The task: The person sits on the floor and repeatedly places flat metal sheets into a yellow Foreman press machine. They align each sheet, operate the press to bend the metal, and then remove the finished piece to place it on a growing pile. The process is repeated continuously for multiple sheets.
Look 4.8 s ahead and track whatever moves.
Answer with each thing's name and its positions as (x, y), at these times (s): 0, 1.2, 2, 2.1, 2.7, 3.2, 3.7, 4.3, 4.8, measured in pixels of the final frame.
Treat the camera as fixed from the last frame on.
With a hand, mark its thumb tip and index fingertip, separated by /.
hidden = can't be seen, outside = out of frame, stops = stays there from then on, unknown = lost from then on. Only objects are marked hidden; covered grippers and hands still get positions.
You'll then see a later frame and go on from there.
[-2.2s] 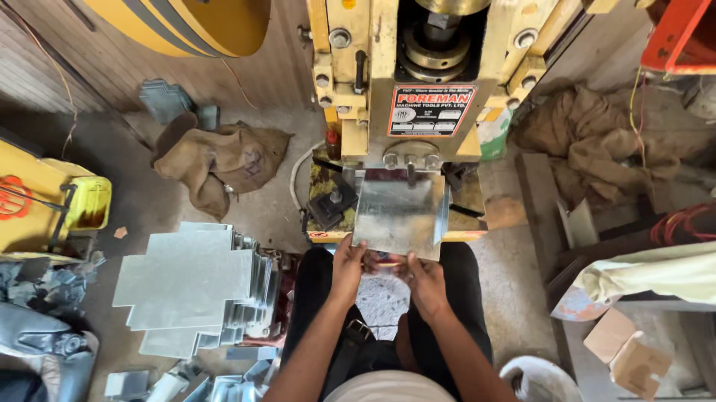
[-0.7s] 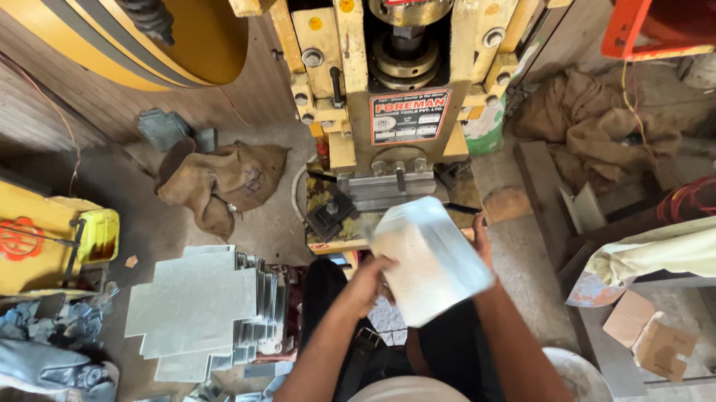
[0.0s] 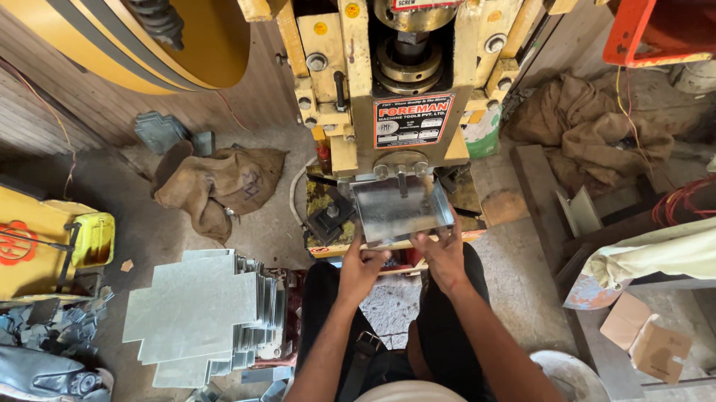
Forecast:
notched galvanized metal sheet: (190, 307) (190, 307) (190, 307) (190, 307) (165, 324) (313, 275) (393, 241) (392, 228) (395, 221)
left hand: (387, 255)/(359, 223) (382, 259)/(362, 238) (261, 278)/(262, 271) (214, 278)/(184, 271) (125, 353)/(115, 367) (267, 283)/(259, 275) (359, 265)/(361, 264) (336, 241)/(353, 245) (330, 240)/(353, 230)
right hand: (418, 238)/(445, 205) (452, 214)/(446, 206) (303, 330)/(296, 333) (326, 296)/(318, 298) (428, 275)/(420, 275) (400, 302)/(391, 275) (432, 252)/(437, 232) (454, 226)/(437, 218) (443, 208)/(434, 206)

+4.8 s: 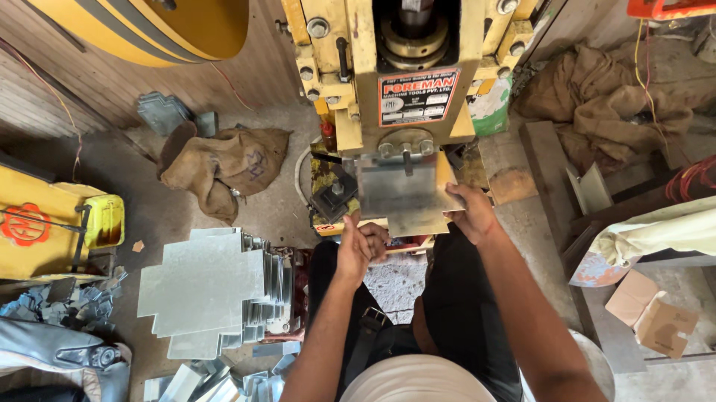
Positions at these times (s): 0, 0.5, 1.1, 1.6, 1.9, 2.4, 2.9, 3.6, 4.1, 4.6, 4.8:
notched galvanized metal sheet: (407, 198) (419, 216) (406, 205) (410, 196) (405, 196) (403, 195) (404, 192) (406, 182) (401, 233) (405, 181) (405, 178)
left hand: (342, 216)/(364, 207) (400, 242)/(395, 222) (369, 239)/(374, 241) (347, 226)/(373, 231) (359, 224)/(398, 234) (372, 228)/(371, 216) (372, 239)/(382, 234) (413, 194)/(419, 212) (338, 217)/(373, 233) (371, 210)/(359, 192) (371, 209)/(359, 191)
right hand: (457, 183)/(447, 182) (455, 259)/(447, 257) (450, 217)/(452, 197) (487, 192)/(461, 189) (446, 185)/(437, 186) (420, 222)/(411, 224) (414, 222)/(409, 224) (455, 217)/(431, 223) (439, 226)/(436, 207) (424, 202)/(446, 177) (427, 205)/(445, 182)

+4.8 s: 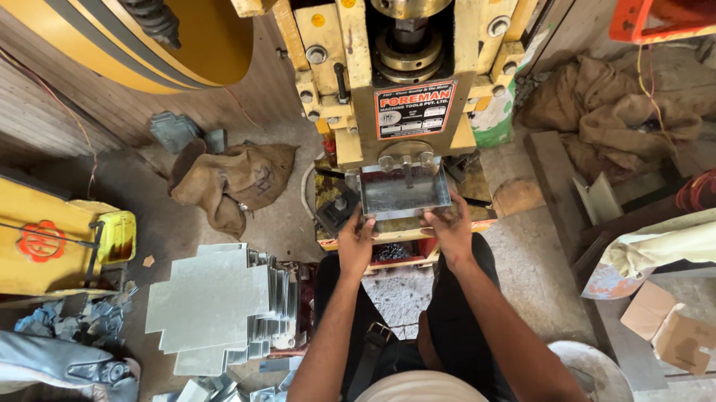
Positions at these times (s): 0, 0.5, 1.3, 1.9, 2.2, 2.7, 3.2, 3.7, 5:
notched galvanized metal sheet: (405, 190) (408, 192) (308, 298) hidden hidden hidden hidden hidden hidden
notched galvanized metal sheet: (207, 301) (207, 301) (207, 301) (207, 301) (203, 306) (171, 295) (380, 269) (417, 232) (405, 227)
left hand: (372, 221)/(360, 203) (381, 221)/(353, 196) (393, 314)/(396, 298) (234, 289)/(204, 276) (143, 332)/(121, 357) (143, 325)/(113, 334) (341, 265)/(338, 256) (388, 265)/(384, 253) (343, 246)/(359, 233)
right hand: (428, 216)/(446, 192) (427, 215)/(457, 186) (350, 281)/(350, 264) (401, 260)/(388, 261) (462, 264)/(444, 266) (435, 259)/(419, 262) (442, 297)/(431, 283) (460, 259)/(456, 250) (490, 225)/(452, 227)

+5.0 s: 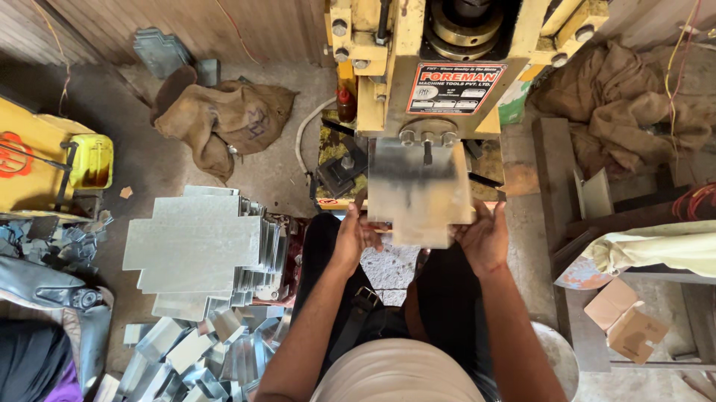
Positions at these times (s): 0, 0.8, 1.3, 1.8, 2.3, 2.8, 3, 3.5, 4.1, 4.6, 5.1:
notched galvanized metal sheet: (418, 192) (421, 191) (433, 187) (421, 181) (417, 184) (418, 181) (415, 183) (416, 180) (419, 181) (424, 173) (439, 177)
left hand: (349, 204)/(365, 193) (403, 218)/(396, 197) (383, 213)/(387, 213) (380, 226)/(377, 210) (368, 219)/(368, 200) (367, 214)/(373, 201) (365, 216)/(372, 204) (365, 212)/(367, 193) (365, 210)/(371, 193) (341, 201)/(360, 194) (368, 209)/(388, 199)
right hand: (503, 202)/(462, 199) (432, 283)/(414, 282) (472, 210)/(484, 188) (461, 217)/(468, 194) (466, 212)/(464, 193) (470, 209)/(466, 191) (478, 202)/(473, 191) (464, 213)/(466, 194) (474, 207)/(465, 195) (499, 187)/(470, 182) (443, 211)/(441, 202)

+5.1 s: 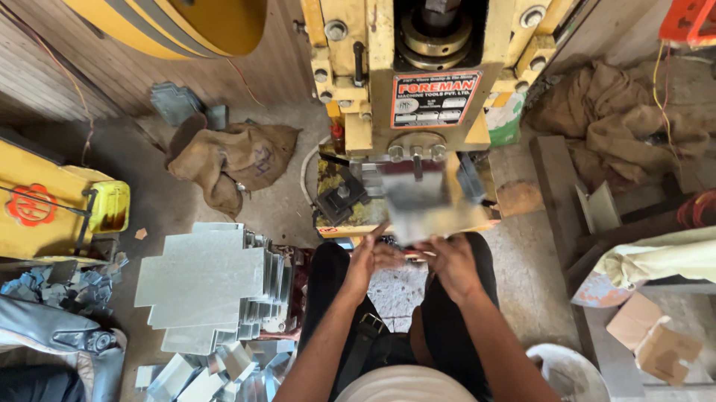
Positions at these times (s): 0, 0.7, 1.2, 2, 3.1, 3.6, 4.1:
notched galvanized metal sheet: (433, 201) (412, 200) (415, 181) (420, 214) (414, 183) (426, 194) (305, 281)
left hand: (366, 234)/(386, 224) (362, 234)/(377, 225) (403, 222)/(408, 218) (342, 209)/(377, 208) (382, 209)/(359, 199) (392, 236)/(380, 210) (397, 270)/(397, 258)
right hand: (440, 234)/(438, 225) (420, 230)/(410, 236) (430, 239)/(423, 235) (465, 212)/(456, 198) (441, 207)/(461, 179) (481, 196)/(466, 188) (342, 260)/(344, 248)

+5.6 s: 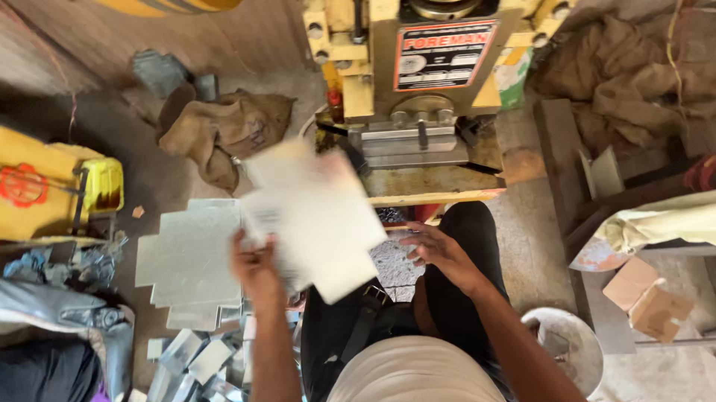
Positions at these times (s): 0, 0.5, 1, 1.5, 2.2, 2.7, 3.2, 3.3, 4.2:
notched galvanized metal sheet: (313, 221) (420, 190) (415, 180) (414, 183) (405, 192) (415, 183) (412, 182) (411, 178) (438, 171)
left hand: (273, 238)/(247, 226) (379, 212)/(381, 210) (376, 211)/(380, 208) (355, 199)/(375, 207) (389, 224)/(403, 210) (379, 201)/(382, 199) (372, 214)/(379, 208) (365, 209)/(375, 210) (374, 206)/(389, 196)
right hand: (420, 250)/(411, 226) (465, 211)/(460, 199) (462, 195)/(466, 173) (491, 178)/(465, 171) (431, 289)/(414, 295) (458, 212)/(460, 192) (461, 200)/(460, 179) (470, 190)/(462, 178) (466, 188)/(471, 168)

